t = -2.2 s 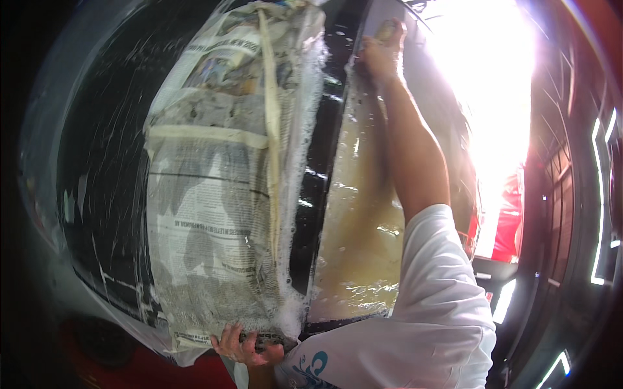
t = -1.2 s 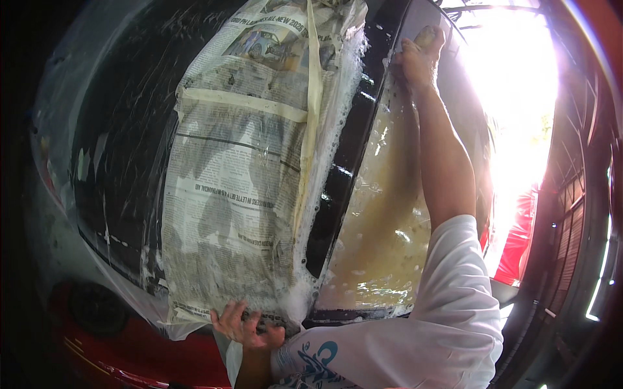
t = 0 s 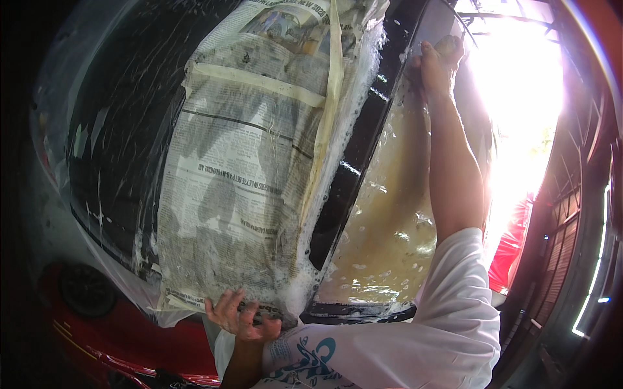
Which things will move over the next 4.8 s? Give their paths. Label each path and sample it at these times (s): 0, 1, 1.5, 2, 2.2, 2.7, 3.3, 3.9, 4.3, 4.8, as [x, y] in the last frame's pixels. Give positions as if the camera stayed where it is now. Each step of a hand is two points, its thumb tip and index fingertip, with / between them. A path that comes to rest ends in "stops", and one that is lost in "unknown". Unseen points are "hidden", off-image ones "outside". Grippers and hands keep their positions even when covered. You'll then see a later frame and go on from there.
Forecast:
sanding block with dark sandpaper: [445, 47] [434, 52] [449, 54] [449, 58] [441, 55] [440, 54] [444, 58] [435, 53] [437, 43] [431, 52]
right hand: [425, 46]/[453, 38] [410, 59]/[438, 40] [424, 52]/[450, 47] [422, 53]/[452, 47] [418, 56]/[448, 46] [420, 54]/[450, 45] [422, 58]/[451, 49] [417, 58]/[444, 48] [414, 49]/[444, 35] [406, 59]/[435, 39]

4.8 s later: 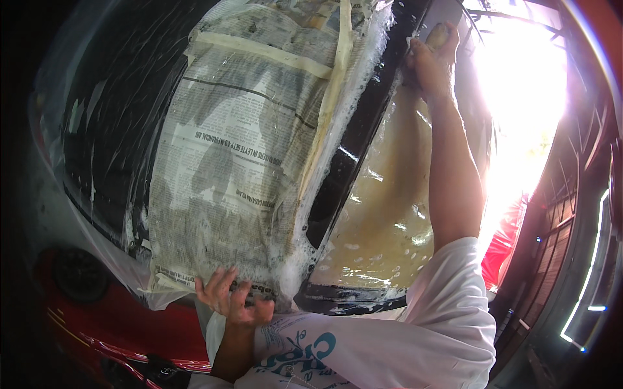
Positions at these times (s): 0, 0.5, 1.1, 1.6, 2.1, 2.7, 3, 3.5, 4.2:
sanding block with dark sandpaper: [438, 37] [449, 53] [445, 42] [433, 50] [429, 62] [442, 65] [432, 63] [426, 88] [427, 76]
right hand: [413, 41]/[442, 25] [418, 53]/[449, 44] [417, 43]/[448, 36] [406, 56]/[440, 39] [400, 70]/[434, 49] [412, 65]/[446, 56] [404, 69]/[440, 51] [400, 90]/[440, 73] [398, 83]/[437, 65]

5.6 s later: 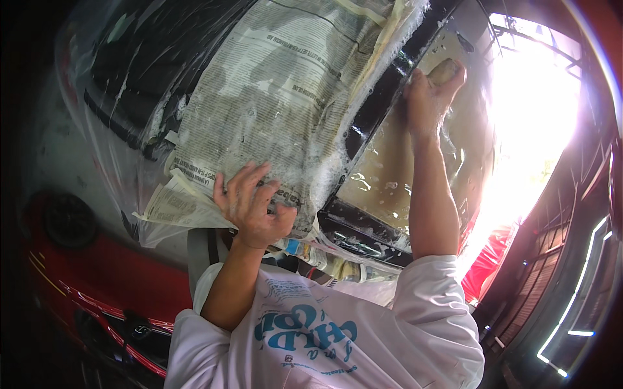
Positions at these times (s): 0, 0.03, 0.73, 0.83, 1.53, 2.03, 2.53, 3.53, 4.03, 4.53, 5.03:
sanding block with dark sandpaper: [443, 72] [441, 73] [449, 67] [446, 71] [444, 101] [441, 78] [415, 116] [428, 108] [440, 94] [422, 113] [445, 88]
right hand: [416, 69]/[453, 61] [413, 72]/[450, 63] [423, 65]/[461, 58] [422, 69]/[459, 61] [418, 95]/[455, 88] [414, 77]/[455, 69] [392, 116]/[436, 102] [398, 103]/[446, 93] [409, 90]/[453, 85] [396, 111]/[447, 99] [417, 87]/[459, 78]

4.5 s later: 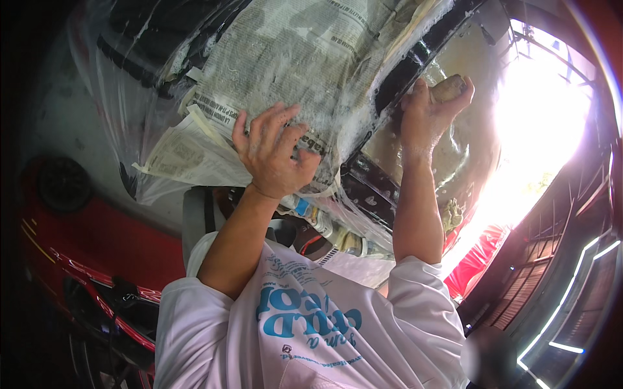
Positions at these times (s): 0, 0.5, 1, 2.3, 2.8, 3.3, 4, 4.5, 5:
sanding block with dark sandpaper: [447, 89] [469, 71] [463, 64] [460, 67] [444, 91] [456, 75] [431, 101] [440, 103] [428, 112]
right hand: [423, 83]/[470, 80] [445, 65]/[481, 65] [442, 62]/[483, 56] [436, 64]/[474, 58] [419, 81]/[462, 77] [430, 70]/[471, 68] [406, 95]/[453, 89] [413, 91]/[459, 88] [401, 102]/[447, 90]

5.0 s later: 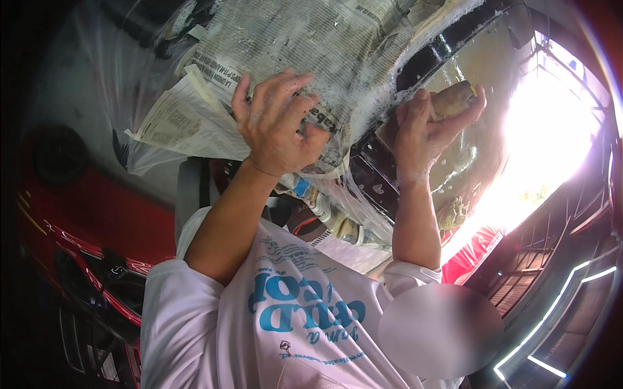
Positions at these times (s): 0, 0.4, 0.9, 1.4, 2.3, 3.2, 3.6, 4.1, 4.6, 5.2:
sanding block with dark sandpaper: [452, 100] [460, 95] [446, 91] [440, 78] [458, 85] [433, 77] [427, 88] [434, 80] [443, 84] [445, 92]
right hand: [425, 84]/[472, 81] [426, 82]/[472, 82] [413, 82]/[461, 72] [413, 78]/[457, 53] [425, 78]/[473, 72] [403, 80]/[450, 57] [400, 82]/[452, 64] [404, 78]/[457, 60] [407, 77]/[457, 66] [411, 85]/[459, 73]

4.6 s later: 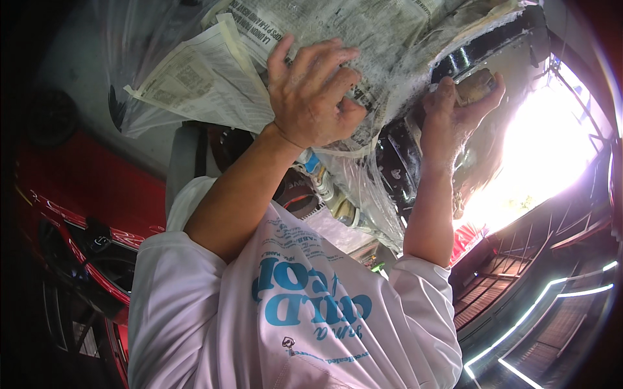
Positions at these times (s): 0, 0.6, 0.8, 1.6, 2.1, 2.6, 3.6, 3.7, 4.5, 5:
sanding block with dark sandpaper: [474, 88] [474, 95] [473, 93] [469, 91] [477, 108] [460, 213] [435, 183] [429, 168] [404, 130] [399, 126]
left hand: [343, 94]/[353, 81] [346, 95]/[353, 82] [344, 94]/[353, 80] [343, 92]/[352, 77] [342, 88]/[351, 78] [345, 80]/[353, 65] [391, 140]/[392, 116] [404, 157]/[394, 142] [369, 80]/[374, 64] [368, 84]/[374, 61]
right hand: [444, 73]/[488, 74] [446, 81]/[488, 80] [444, 78]/[489, 79] [437, 81]/[485, 76] [450, 101]/[503, 89] [457, 209]/[460, 194] [444, 202]/[442, 201] [440, 188]/[439, 185] [399, 147]/[419, 124] [396, 143]/[415, 121]

